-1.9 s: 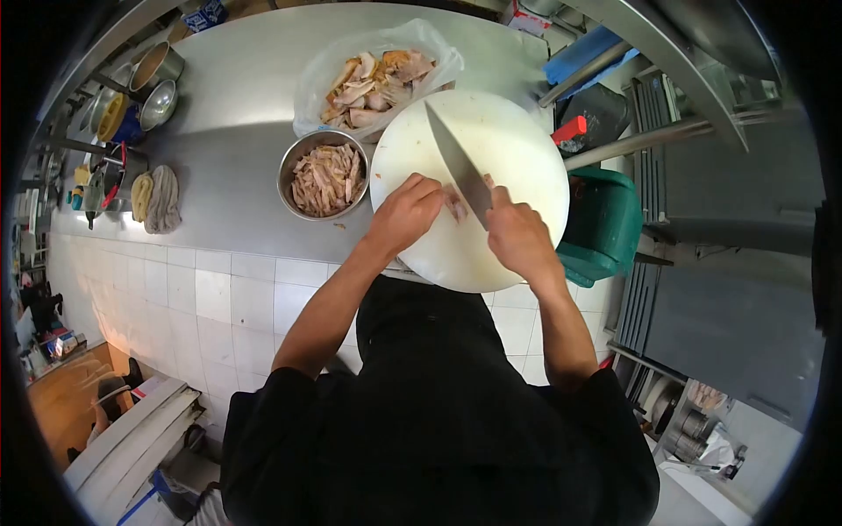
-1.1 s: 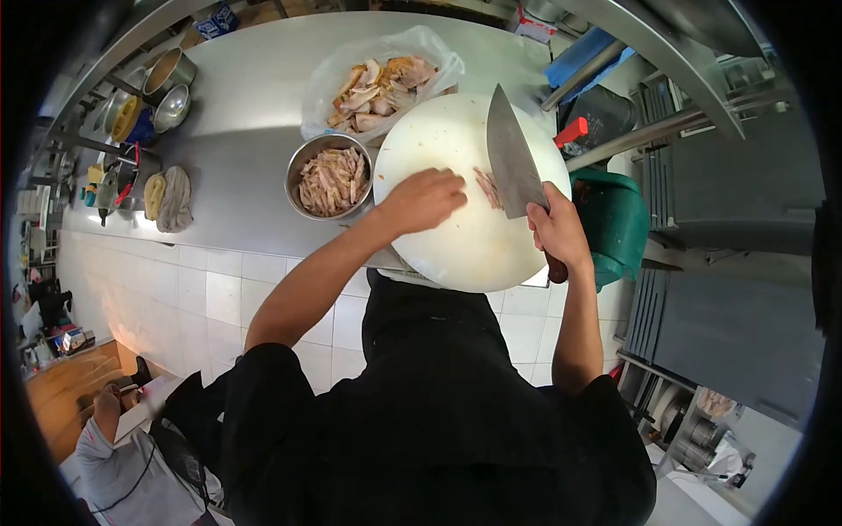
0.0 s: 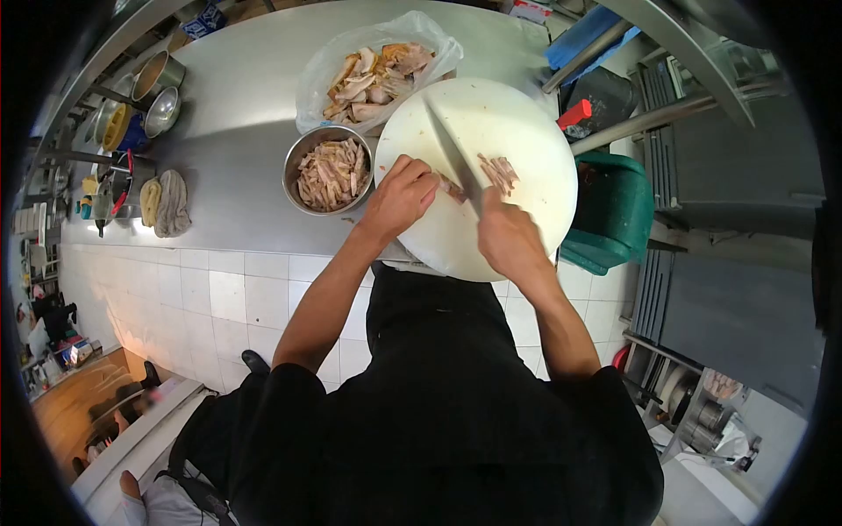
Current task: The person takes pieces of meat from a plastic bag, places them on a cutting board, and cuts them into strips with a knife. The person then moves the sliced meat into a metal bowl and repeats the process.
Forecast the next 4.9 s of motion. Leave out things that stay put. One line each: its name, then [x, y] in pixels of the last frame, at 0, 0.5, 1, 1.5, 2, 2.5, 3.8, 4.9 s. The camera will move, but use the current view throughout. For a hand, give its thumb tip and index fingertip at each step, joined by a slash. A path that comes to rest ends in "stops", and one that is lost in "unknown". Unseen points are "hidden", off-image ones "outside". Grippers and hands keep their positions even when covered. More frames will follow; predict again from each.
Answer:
large kitchen knife with wooden handle: [464, 174] [472, 163] [449, 167] [449, 161] [535, 147] [534, 166] [390, 199] [541, 220]
left hand: [432, 190]/[435, 183] [431, 188]/[431, 185] [432, 190]/[432, 186] [414, 183]/[414, 180] [432, 198]/[437, 190] [396, 99]/[395, 84] [348, 154]/[335, 124] [401, 95]/[397, 93]
right hand: [492, 220]/[498, 209] [491, 209]/[498, 200] [468, 208]/[476, 200] [466, 201]/[473, 191] [547, 186]/[551, 166] [553, 212]/[552, 195] [418, 209]/[435, 200] [549, 256]/[557, 242]

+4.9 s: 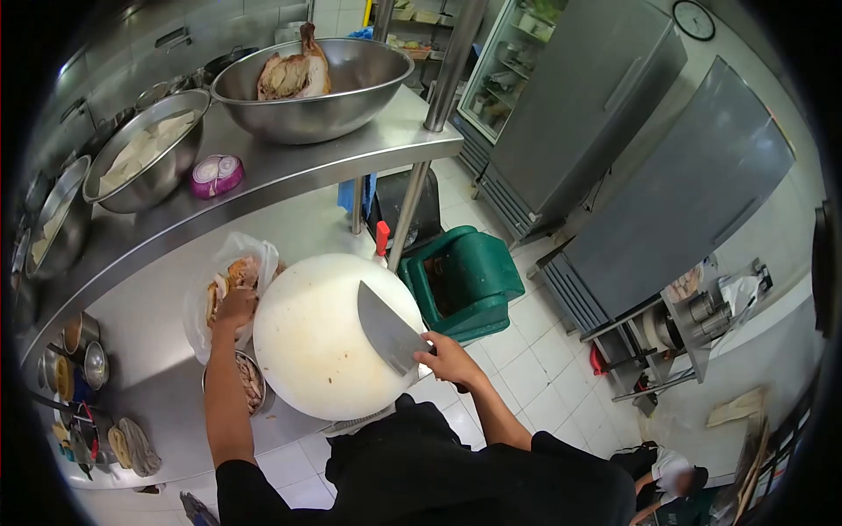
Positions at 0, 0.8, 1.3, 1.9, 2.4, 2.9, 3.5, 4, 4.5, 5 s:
large kitchen knife with wooden handle: [395, 337] [387, 326] [389, 326] [391, 328] [392, 329] [394, 328] [357, 308] [341, 307] [327, 312] [325, 299]
flat browned piece of meat: hidden [286, 299] [315, 337] [327, 313] [311, 332] [346, 350] [347, 341] [341, 343] stops
left hand: [255, 304]/[253, 303] [266, 298]/[272, 292] [295, 325]/[315, 315] [319, 304]/[330, 298] [298, 323]/[310, 320] [313, 370]/[317, 337] [337, 356]/[333, 347] [331, 361]/[330, 351] stops
right hand: [416, 357]/[421, 341] [410, 343]/[412, 330] [412, 344]/[413, 330] [414, 345]/[414, 332] [416, 347]/[416, 333] [423, 350]/[417, 338] [391, 334]/[394, 325] [378, 333]/[376, 319] [361, 333]/[359, 319] [347, 309]/[351, 301]

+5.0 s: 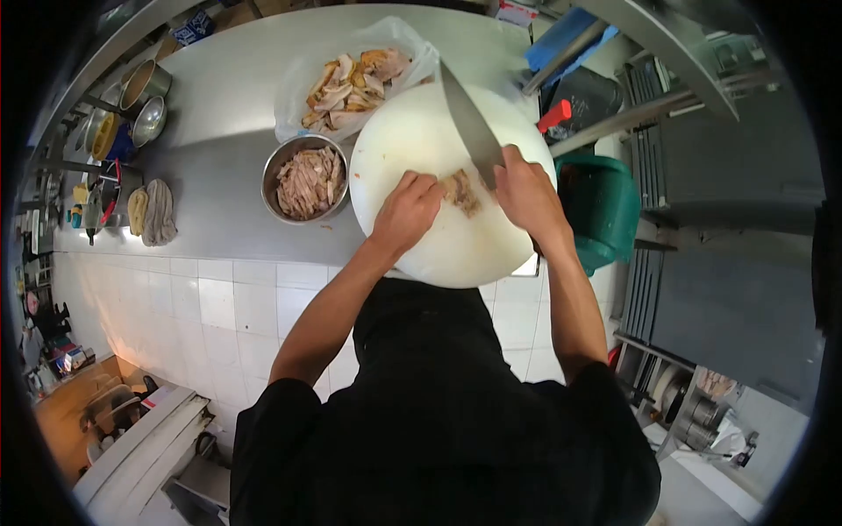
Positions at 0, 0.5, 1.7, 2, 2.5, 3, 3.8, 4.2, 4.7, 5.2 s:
large kitchen knife with wooden handle: [479, 141] [511, 142] [484, 150] [473, 138] [468, 140] [530, 160] [502, 215] [363, 191] [488, 167] [475, 175]
left hand: [436, 200]/[442, 189] [438, 192]/[443, 185] [416, 188]/[419, 181] [346, 183]/[346, 175] [330, 188]/[329, 182] [425, 212]/[417, 185] [506, 191]/[483, 150] [321, 163]/[296, 138] [332, 99]/[331, 84] [335, 99]/[332, 86]
right hand: [497, 165]/[507, 161] [519, 197]/[530, 186] [496, 198]/[504, 188] [490, 177]/[500, 169] [478, 179]/[490, 172] [538, 203]/[536, 173] [514, 234]/[529, 238] [388, 198]/[406, 192] [518, 223]/[509, 197] [445, 334]/[437, 308]

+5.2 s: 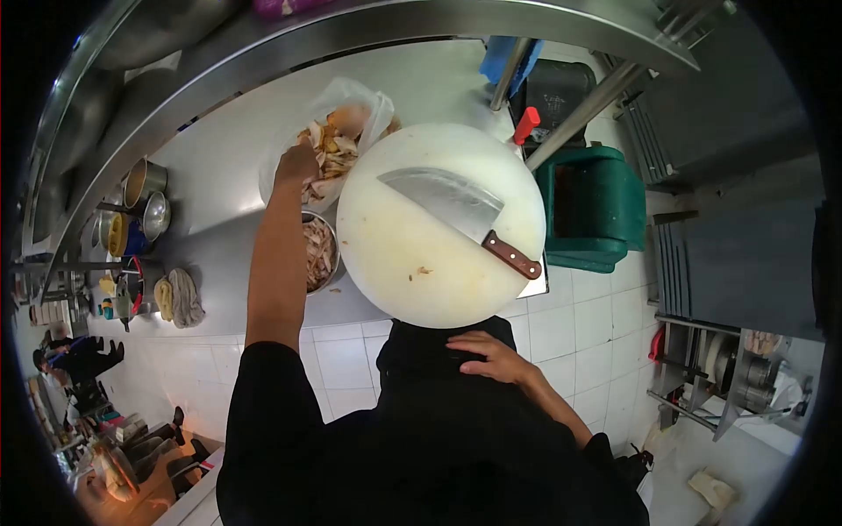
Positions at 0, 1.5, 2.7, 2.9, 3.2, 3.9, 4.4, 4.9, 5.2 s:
large kitchen knife with wooden handle: [458, 210] [508, 208] [524, 250] [508, 237] [496, 232] [436, 184] [426, 194] [417, 197] [410, 200]
golden-skinned piece of meat: hidden hidden hidden [346, 154] [413, 228] [412, 227] [409, 230] stops
left hand: [313, 168]/[307, 156] [377, 222]/[389, 206] [342, 136]/[335, 122] [347, 153]/[350, 145] [395, 273]/[408, 248] [401, 241]/[399, 233] [399, 241]/[397, 234] [397, 245]/[397, 239] [370, 255]/[367, 248]
right hand: [460, 370]/[449, 346] [538, 262]/[533, 247] [540, 307]/[540, 294] [530, 291]/[532, 279] [526, 269]/[528, 265] [465, 221]/[466, 211] [452, 224]/[452, 211] [439, 229]/[440, 214] [428, 226]/[435, 215]

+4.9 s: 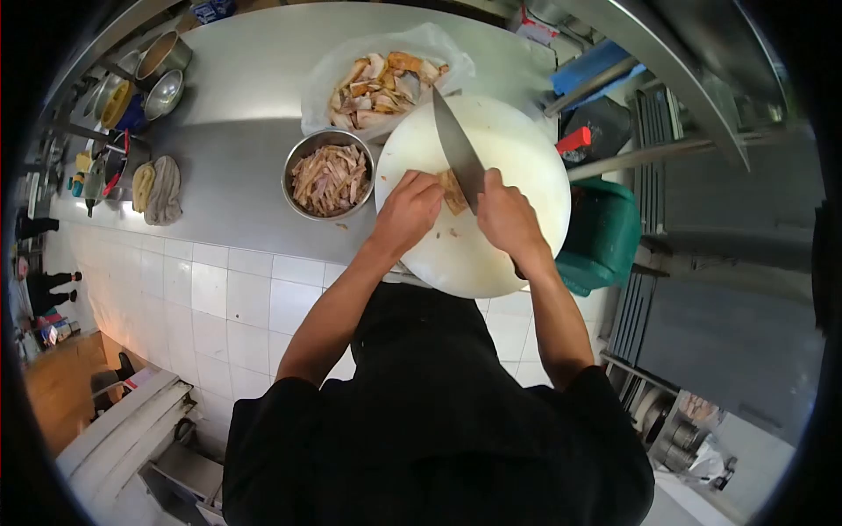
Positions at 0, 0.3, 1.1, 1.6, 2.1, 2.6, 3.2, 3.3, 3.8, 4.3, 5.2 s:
large kitchen knife with wooden handle: [464, 163] [456, 162] [469, 152] [480, 186] [514, 221] [387, 190] [461, 243] [492, 237] [479, 237] [537, 218] [481, 179]
golden-skinned piece of meat: [453, 193] [454, 191] [454, 191] [454, 191] [473, 197] hidden hidden hidden hidden hidden hidden
triangular pink piece of meat: hidden hidden hidden hidden hidden hidden hidden hidden [412, 66] [447, 196] [451, 204]
left hand: [437, 201]/[441, 194] [414, 199]/[417, 192] [363, 206]/[368, 198] [458, 229]/[429, 177] [466, 178]/[441, 141] [343, 155]/[327, 130] [400, 82]/[405, 71] [401, 83]/[403, 73] [407, 68]/[406, 67] [401, 207]/[412, 194] [422, 212]/[434, 203]
right hand: [488, 200]/[492, 187] [479, 193]/[488, 185] [489, 193]/[499, 181] [506, 246]/[508, 227] [525, 242]/[537, 248] [414, 202]/[430, 200] [480, 287]/[479, 268] [506, 286]/[509, 263] [499, 281]/[499, 256] [547, 262]/[546, 241] [503, 228]/[509, 220]

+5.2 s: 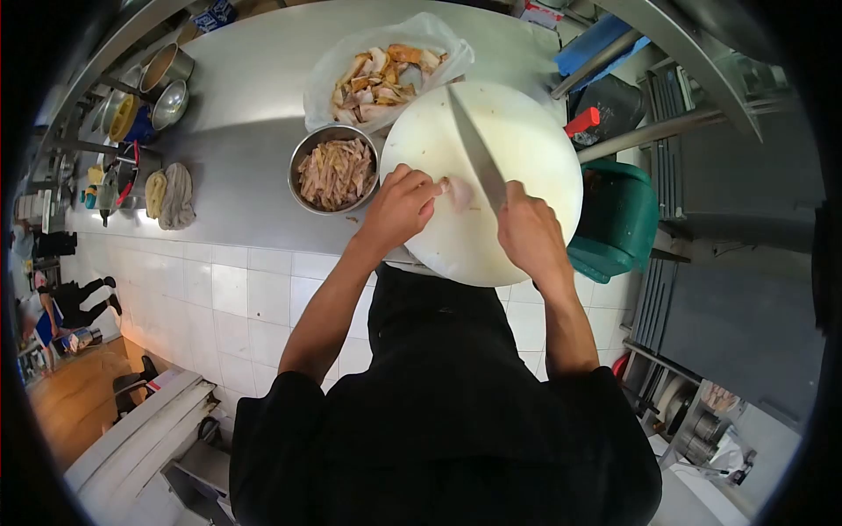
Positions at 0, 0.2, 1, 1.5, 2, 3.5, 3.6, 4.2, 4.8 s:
large kitchen knife with wooden handle: [484, 164] [467, 164] [484, 150] [470, 157] [488, 160] [556, 255] [560, 259] [521, 234] [409, 203]
left hand: [428, 201]/[440, 191] [427, 201]/[438, 193] [433, 206]/[440, 200] [429, 212]/[437, 204] [401, 220]/[417, 210] [444, 113]/[445, 99] [473, 138]/[469, 115] [503, 168]/[482, 130] [350, 139]/[335, 107]
right hand: [510, 213]/[515, 205] [498, 217]/[503, 209] [507, 205]/[516, 198] [500, 207]/[507, 200] [511, 212]/[518, 208] [583, 282]/[579, 281] [588, 280]/[587, 283] [542, 254]/[552, 261] [445, 212]/[459, 204]

